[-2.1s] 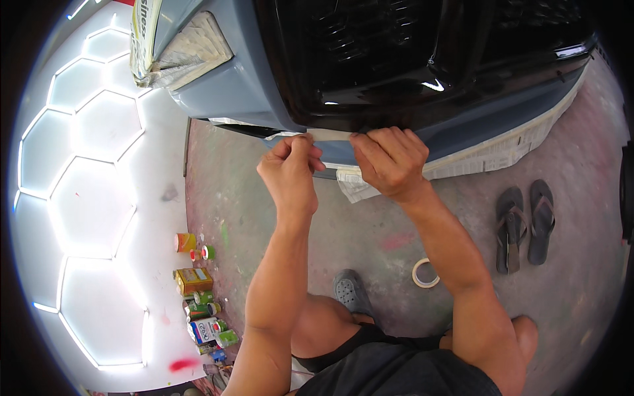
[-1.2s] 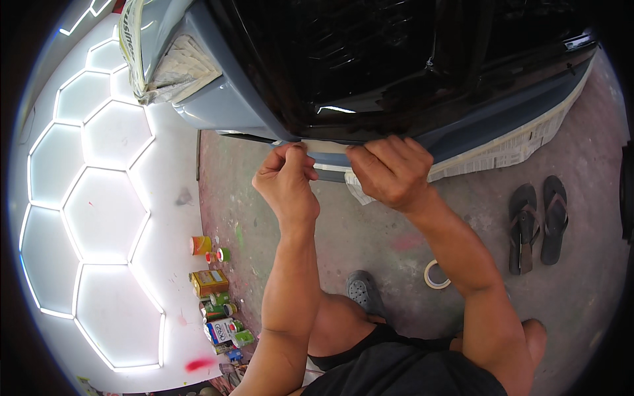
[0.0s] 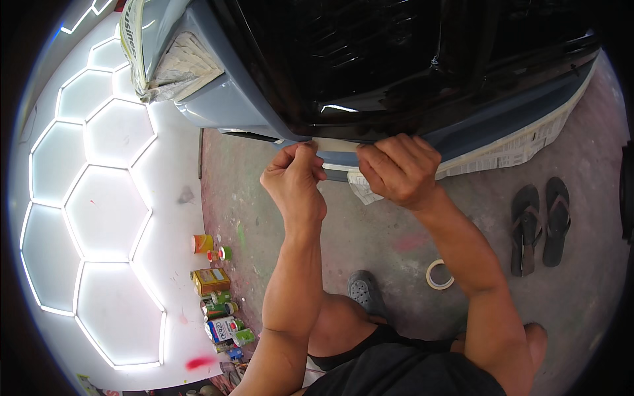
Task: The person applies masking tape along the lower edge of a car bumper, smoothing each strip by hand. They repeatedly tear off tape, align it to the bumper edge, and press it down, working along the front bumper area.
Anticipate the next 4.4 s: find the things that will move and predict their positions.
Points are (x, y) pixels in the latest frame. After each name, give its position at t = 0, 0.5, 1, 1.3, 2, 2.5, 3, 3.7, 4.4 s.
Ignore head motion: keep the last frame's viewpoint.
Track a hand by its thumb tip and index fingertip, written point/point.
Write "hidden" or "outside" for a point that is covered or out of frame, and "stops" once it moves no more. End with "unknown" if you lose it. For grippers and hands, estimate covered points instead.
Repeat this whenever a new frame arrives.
short strip of masking tape: (335, 145) (334, 143) (331, 143) (329, 143) (326, 143) (326, 143) (323, 141) stops
left hand: (309, 142)/(313, 146) (306, 140)/(311, 149) (302, 141)/(308, 144) (300, 141)/(305, 144) (298, 139)/(304, 145) (298, 139)/(303, 144) (294, 137)/(299, 141) stops
right hand: (369, 152)/(367, 148) (367, 148)/(364, 146) (364, 148)/(360, 145) (362, 148)/(358, 145) (360, 147)/(357, 145) (360, 147)/(356, 145) (357, 147)/(354, 145) stops

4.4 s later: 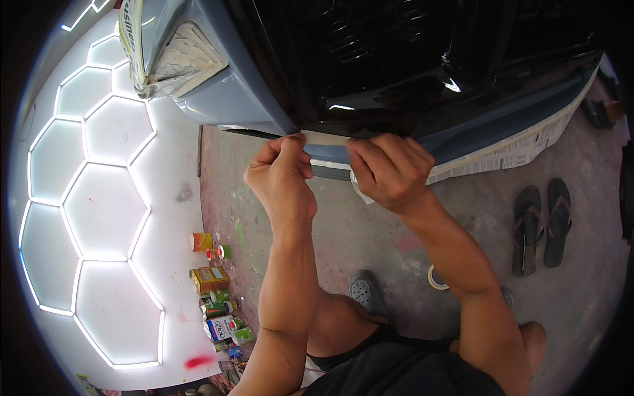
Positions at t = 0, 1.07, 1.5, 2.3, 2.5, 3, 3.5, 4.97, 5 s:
left hand: (296, 134)/(300, 139) (294, 134)/(299, 137) (291, 133)/(297, 135) (291, 133)/(294, 134) (290, 134)/(293, 135) (291, 133)/(293, 139) (290, 135)/(295, 135) (307, 138)/(314, 151) (307, 139)/(313, 151)

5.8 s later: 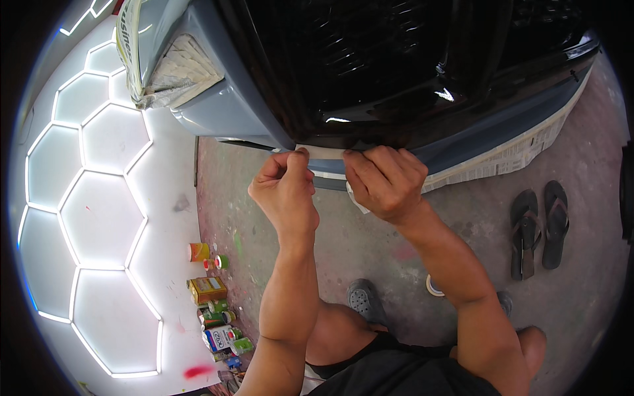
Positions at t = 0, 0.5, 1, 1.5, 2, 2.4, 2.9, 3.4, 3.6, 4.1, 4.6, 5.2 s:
short strip of masking tape: (321, 152) (325, 153) (326, 153) (327, 153) (327, 152) (327, 151) (326, 152) (322, 150) (320, 150) (323, 142) (329, 140) (329, 140)
left hand: (298, 148)/(304, 156) (301, 149)/(307, 159) (302, 148)/(307, 158) (300, 148)/(305, 154) (300, 145)/(305, 154) (301, 146)/(307, 153) (300, 145)/(305, 152) (300, 143)/(307, 154) (298, 147)/(309, 147) (260, 156)/(256, 147) (299, 141)/(277, 146) (333, 117)/(278, 132)

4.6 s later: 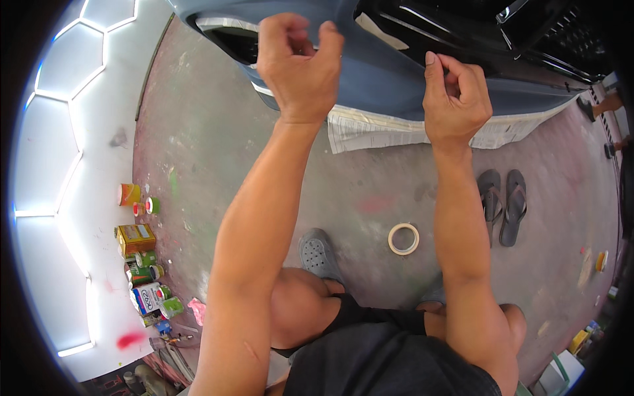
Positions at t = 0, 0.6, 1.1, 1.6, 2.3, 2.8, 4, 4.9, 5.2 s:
left hand: (333, 29)/(305, 26) (379, 21)/(318, 10) outside/(213, 12) outside/(213, 18) outside/(206, 16) outside/(209, 19) (384, 36)/(319, 1) outside outside
right hand: (426, 56)/(437, 57) (408, 76)/(407, 64) (399, 37)/(402, 32) (399, 25)/(408, 28) (375, 29)/(394, 39) (377, 26)/(386, 31) (402, 44)/(413, 41) (400, 43)/(408, 40) (387, 38)/(401, 46)

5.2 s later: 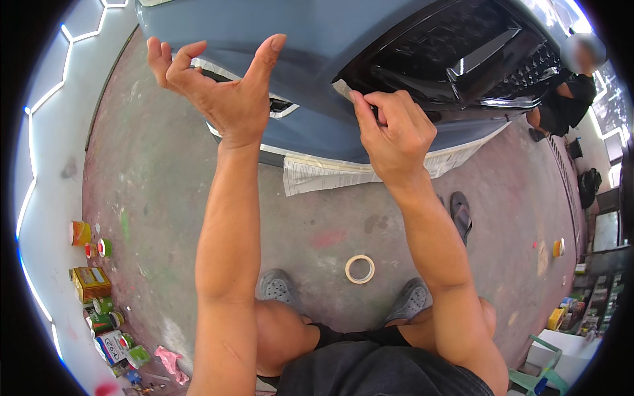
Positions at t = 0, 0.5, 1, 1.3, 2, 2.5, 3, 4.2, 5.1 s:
roll of masking tape: (360, 269) (360, 269) (360, 269) (360, 269) (346, 270) (360, 233) (368, 224) (343, 236) (334, 274)
black-handled metal scraper: hidden (435, 244) (435, 244) (435, 244) (435, 244) (435, 244) hidden (429, 217) (420, 203)
left hand: (286, 45)/(201, 40) (289, 39)/(202, 37) (273, 31)/(197, 39) outside/(159, 15) (340, 271)/(332, 260) (360, 238)/(351, 228) (361, 226)/(348, 221) (337, 234)/(332, 222) (328, 250)/(349, 242)
right hand: (355, 98)/(368, 107) (358, 99)/(368, 107) (417, 155)/(425, 158) (409, 207)/(410, 201) (420, 208)/(421, 207) (393, 197)/(389, 191) (412, 203)/(415, 199) (428, 217)/(424, 208) (450, 189)/(423, 182)

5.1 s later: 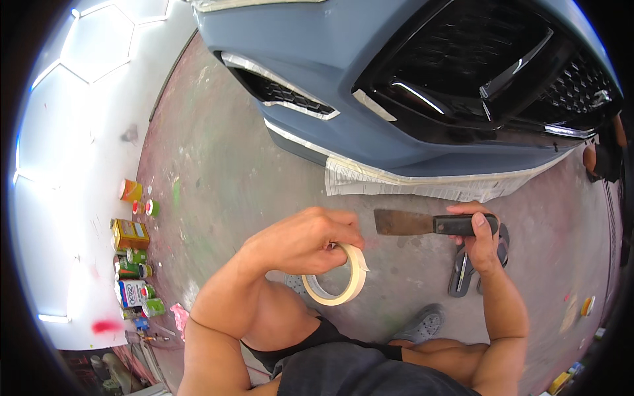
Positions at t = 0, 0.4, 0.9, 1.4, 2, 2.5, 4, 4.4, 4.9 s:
roll of masking tape: (335, 273) (342, 239) (345, 224) (341, 228) (342, 230) (343, 228) (363, 199) (407, 202) (424, 206)
black-handled metal scraper: (436, 224) (411, 212) (405, 160) (379, 122) (376, 120) (383, 125) (425, 282) stops
left hand: (333, 250)/(355, 247) (339, 218)/(356, 215) (334, 202)/(349, 188) (328, 209)/(344, 196) (329, 211)/(346, 200) (331, 211)/(349, 196) (367, 202)/(357, 189) (403, 207)/(397, 203) (406, 211)/(410, 192)
right hand: (474, 216)/(451, 204) (444, 236)/(435, 206) (414, 178)/(411, 136) (409, 138)/(392, 99) (412, 136)/(395, 99) (424, 145)/(401, 107) (413, 258)/(411, 249) (396, 227)/(400, 210) (410, 235)/(413, 219)

